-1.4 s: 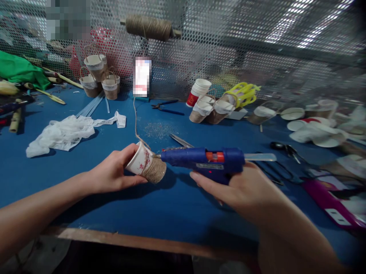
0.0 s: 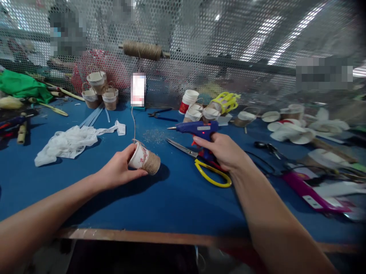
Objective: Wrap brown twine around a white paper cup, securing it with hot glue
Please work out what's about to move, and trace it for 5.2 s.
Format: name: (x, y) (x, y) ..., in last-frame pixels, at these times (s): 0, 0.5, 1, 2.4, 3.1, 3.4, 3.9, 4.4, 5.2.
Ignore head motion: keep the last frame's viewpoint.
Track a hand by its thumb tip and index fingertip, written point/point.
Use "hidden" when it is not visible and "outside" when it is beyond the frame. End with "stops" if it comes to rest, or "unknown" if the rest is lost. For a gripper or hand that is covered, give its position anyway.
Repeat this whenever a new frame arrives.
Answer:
twine-wrapped white paper cup: (145, 159) (146, 162) (153, 178) (152, 175) (154, 177) (155, 178) (154, 178) (154, 171) (149, 153)
blue hot glue gun: (200, 131) (185, 139) hidden (193, 142) stops
brown twine strand: (134, 126) (134, 126) (157, 137) (158, 137) (154, 143) (151, 145) (148, 145) (135, 129) (135, 129)
left hand: (147, 171)/(142, 157) (147, 173)/(143, 159) (151, 192)/(150, 179) (157, 188)/(150, 171) (154, 193)/(151, 175) (153, 193)/(150, 175) (153, 194)/(150, 176) (155, 188)/(153, 161) (145, 156)/(146, 151)
right hand: (191, 138)/(195, 142) (181, 136)/(184, 141) (165, 137)/(165, 140) (168, 148)/(172, 149) (163, 152)/(166, 154) (160, 155)/(162, 157) (156, 158)/(159, 161) (156, 151)/(156, 157) (153, 165)/(155, 145)

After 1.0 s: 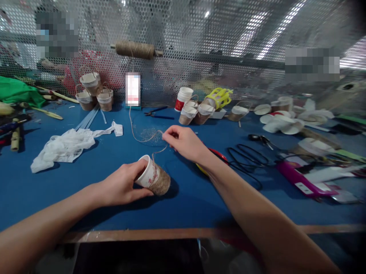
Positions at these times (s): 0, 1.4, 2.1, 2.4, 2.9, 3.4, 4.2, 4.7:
twine-wrapped white paper cup: (153, 177) (152, 174) (154, 176) (155, 176) (154, 176) (153, 170) (147, 152) (148, 151)
brown twine strand: (154, 135) (155, 136) (152, 142) (149, 144) (146, 144) (132, 129) stops
left hand: (152, 190)/(150, 178) (157, 186)/(150, 170) (155, 191)/(151, 173) (153, 191)/(150, 174) (154, 193)/(150, 175) (156, 186)/(152, 160) (144, 156)/(144, 150) (145, 167)/(144, 149)
right hand: (163, 135)/(163, 138) (166, 146)/(170, 146) (161, 150)/(164, 152) (159, 153)/(161, 155) (155, 156)/(158, 159) (154, 150)/(154, 156) (153, 163)/(153, 144) (152, 162)/(155, 145)

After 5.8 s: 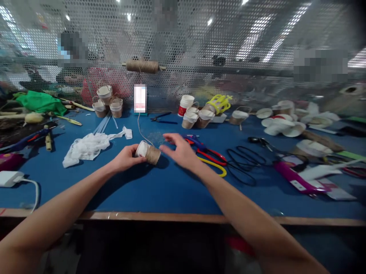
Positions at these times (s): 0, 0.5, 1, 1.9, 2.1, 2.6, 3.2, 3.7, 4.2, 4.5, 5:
twine-wrapped white paper cup: (149, 152) (166, 154) (159, 159) (151, 152) (151, 153) (151, 155) stops
blue hot glue gun: (194, 142) (192, 140) (194, 127) (192, 154) (189, 155) (186, 157) stops
left hand: (147, 159)/(147, 155) (165, 160)/(166, 154) (158, 165)/(158, 159) (154, 160)/(154, 154) (153, 161)/(153, 156) (153, 161)/(153, 160) stops
right hand: (162, 146)/(164, 136) (189, 141)/(191, 139) (188, 135)/(190, 137) (180, 162)/(183, 164) (179, 162)/(178, 161) (178, 166)/(177, 167) (179, 165)/(177, 167) (178, 164)/(180, 168) stops

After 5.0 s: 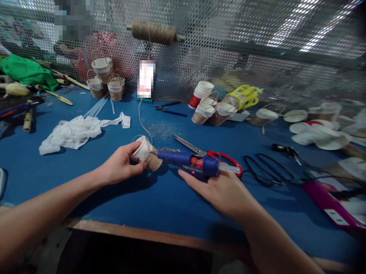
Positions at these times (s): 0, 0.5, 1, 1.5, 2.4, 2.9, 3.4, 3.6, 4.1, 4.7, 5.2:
blue hot glue gun: (194, 163) (194, 162) (190, 170) (195, 159) (194, 157) (195, 160) (196, 161) (197, 162) (193, 167) (195, 160) (192, 155)
right hand: (184, 168)/(180, 173) (184, 169)/(179, 172) (181, 173)/(182, 180) (183, 166)/(191, 176) (181, 165)/(198, 180) (186, 165)/(185, 171) (186, 170)/(181, 172) (189, 170)/(183, 174) (182, 173)/(181, 178) (183, 168)/(196, 181) (182, 165)/(191, 180)

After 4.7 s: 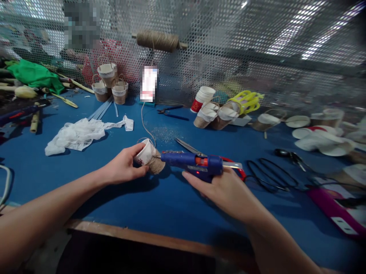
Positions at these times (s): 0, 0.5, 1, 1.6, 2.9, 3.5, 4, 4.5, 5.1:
twine-wrapped white paper cup: (150, 156) (150, 157) (151, 158) (153, 161) (156, 170) (156, 170) (157, 170) (148, 151) (156, 142)
blue hot glue gun: (198, 164) (195, 159) (202, 142) (194, 133) hidden (203, 142) stops
brown twine strand: (144, 126) (144, 126) (144, 126) (144, 126) (174, 127) (170, 131) (160, 133) (155, 126) (155, 126)
left hand: (149, 168)/(154, 157) (147, 168)/(154, 158) (147, 169)/(153, 158) (145, 172)/(147, 169) (153, 181)/(156, 171) (151, 181)/(157, 171) (150, 182)/(153, 174) (151, 163)/(151, 147) (134, 133)/(129, 139)
right hand: (186, 171)/(200, 185) (185, 168)/(194, 184) (190, 149)/(193, 157) (190, 132)/(190, 136) (186, 137)/(189, 140) (174, 140)/(179, 145) (159, 148)/(163, 152) (159, 152)/(155, 152) (168, 140)/(159, 145)

